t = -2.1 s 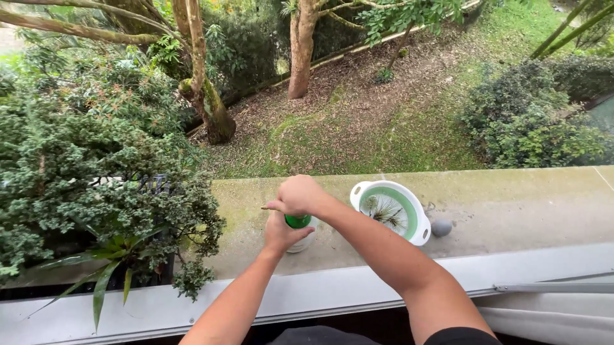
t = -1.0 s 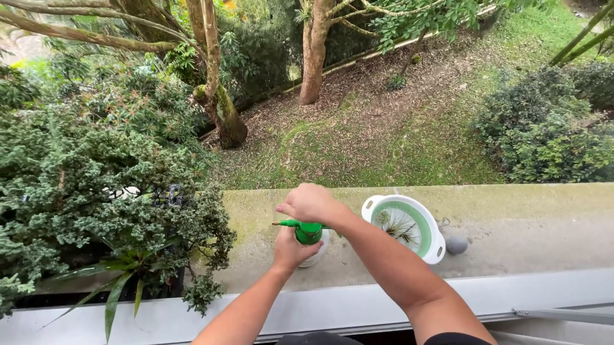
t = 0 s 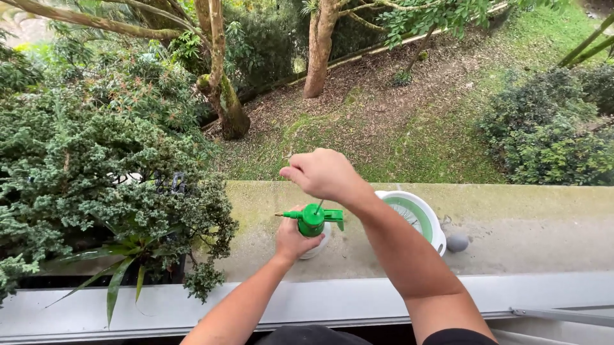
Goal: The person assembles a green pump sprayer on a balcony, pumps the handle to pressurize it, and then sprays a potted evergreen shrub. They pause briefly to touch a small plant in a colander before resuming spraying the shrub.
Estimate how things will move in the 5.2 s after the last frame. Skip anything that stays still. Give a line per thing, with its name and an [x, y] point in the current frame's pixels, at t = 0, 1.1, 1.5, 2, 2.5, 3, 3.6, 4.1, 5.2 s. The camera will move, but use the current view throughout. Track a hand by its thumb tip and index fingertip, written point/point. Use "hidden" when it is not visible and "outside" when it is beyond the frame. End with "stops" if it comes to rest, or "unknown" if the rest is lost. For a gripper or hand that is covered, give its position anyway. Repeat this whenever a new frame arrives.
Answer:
right hand: [283, 170]/[299, 177] [281, 190]/[294, 193] [283, 185]/[293, 189] [284, 194]/[293, 196] [281, 178]/[292, 180] [281, 199]/[291, 202] [281, 191]/[292, 194] [281, 178]/[293, 179] [282, 195]/[294, 197]

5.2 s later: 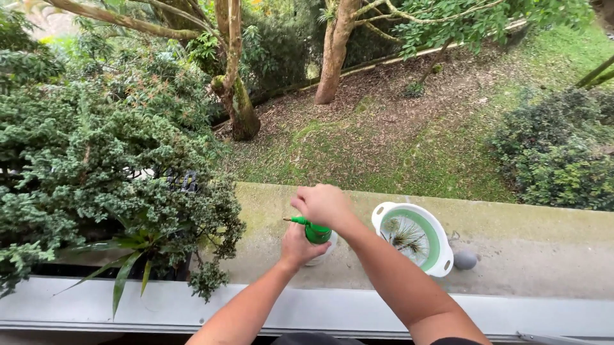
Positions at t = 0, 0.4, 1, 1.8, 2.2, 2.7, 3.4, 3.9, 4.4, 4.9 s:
right hand: [293, 202]/[304, 205] [290, 196]/[300, 198] [289, 210]/[302, 211] [289, 209]/[302, 210] [294, 191]/[301, 188] [289, 214]/[296, 208] [286, 208]/[296, 202] [291, 209]/[305, 208] [284, 209]/[298, 206] [286, 211]/[297, 204]

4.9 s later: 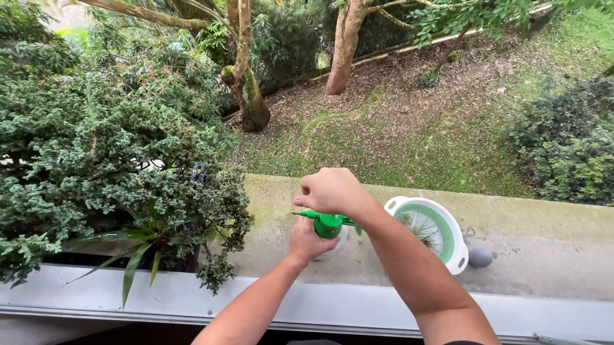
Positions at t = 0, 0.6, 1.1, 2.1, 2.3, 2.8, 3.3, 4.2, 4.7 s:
right hand: [296, 202]/[307, 196] [297, 201]/[308, 193] [302, 206]/[314, 200] [300, 186]/[315, 180] [293, 196]/[312, 193] [293, 211]/[312, 207] [296, 199]/[310, 194] [294, 200]/[312, 196] [303, 179]/[318, 181]

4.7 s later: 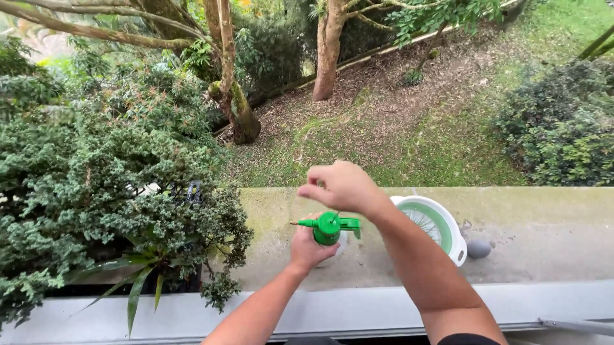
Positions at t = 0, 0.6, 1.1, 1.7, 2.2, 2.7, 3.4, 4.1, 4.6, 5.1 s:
white pump sprayer with green top: [326, 235] [327, 237] [326, 234] [336, 233] [335, 229] [307, 249] outside outside outside outside
left hand: [339, 247]/[322, 217] [339, 245]/[318, 223] [342, 248]/[325, 216] [320, 242]/[315, 243] [353, 242]/[343, 248] [300, 266]/[311, 282] outside outside outside outside
right hand: [298, 191]/[313, 191] [294, 209]/[310, 209] [365, 212]/[352, 221] [353, 261]/[329, 245] [346, 194]/[328, 194] [320, 201]/[306, 213] [144, 332]/outside outside [90, 342]/outside [101, 333]/outside

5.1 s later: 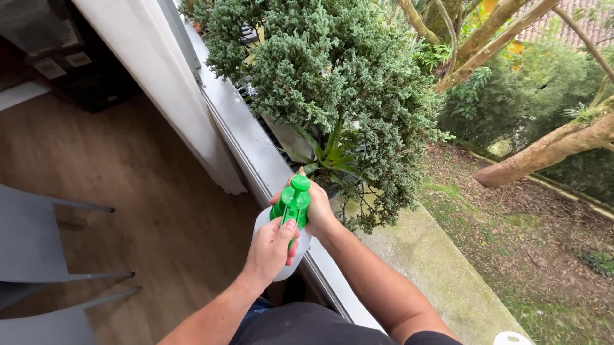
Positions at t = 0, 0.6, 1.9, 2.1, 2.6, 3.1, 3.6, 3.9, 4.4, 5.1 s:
white pump sprayer with green top: [286, 223] [272, 218] [228, 173] [230, 174] [231, 178] [238, 181] [238, 181] [235, 182] [224, 176] [220, 188]
left hand: [291, 222]/[294, 242] [272, 195]/[273, 221] [240, 135]/[228, 157] [244, 135]/[229, 157] [244, 139]/[233, 160] [250, 141]/[241, 165] [252, 142]/[240, 166] [249, 144]/[238, 169] [238, 138]/[225, 161] [238, 155]/[224, 174]
right hand: [298, 171]/[289, 189] [290, 193]/[266, 182] [278, 172]/[255, 161] [281, 173]/[257, 164] [280, 173]/[256, 163] [288, 177]/[265, 167] [290, 179]/[269, 166] [286, 178]/[264, 166] [275, 171]/[251, 160] [270, 185]/[246, 174]

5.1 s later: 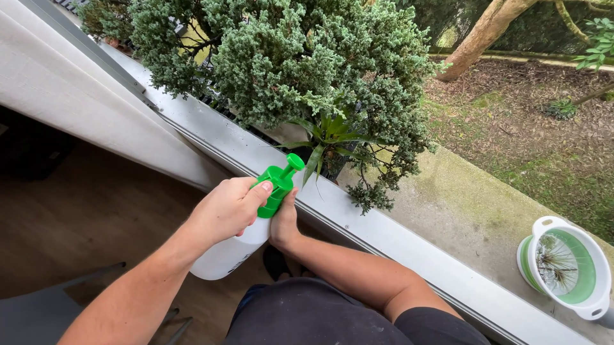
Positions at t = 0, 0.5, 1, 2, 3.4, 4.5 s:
white pump sprayer with green top: [251, 218] [256, 220] [298, 244] [339, 253] [334, 256] [232, 218]
left hand: [264, 184]/[259, 210] [273, 192]/[262, 214] [305, 219]/[302, 249] [335, 233]/[347, 250] [335, 242]/[349, 262] [226, 218]/[241, 231]
right hand: [291, 189]/[261, 188] [304, 186]/[273, 186] [321, 197]/[291, 205] [337, 201]/[309, 221] [336, 200]/[313, 217] [254, 176]/[219, 187]

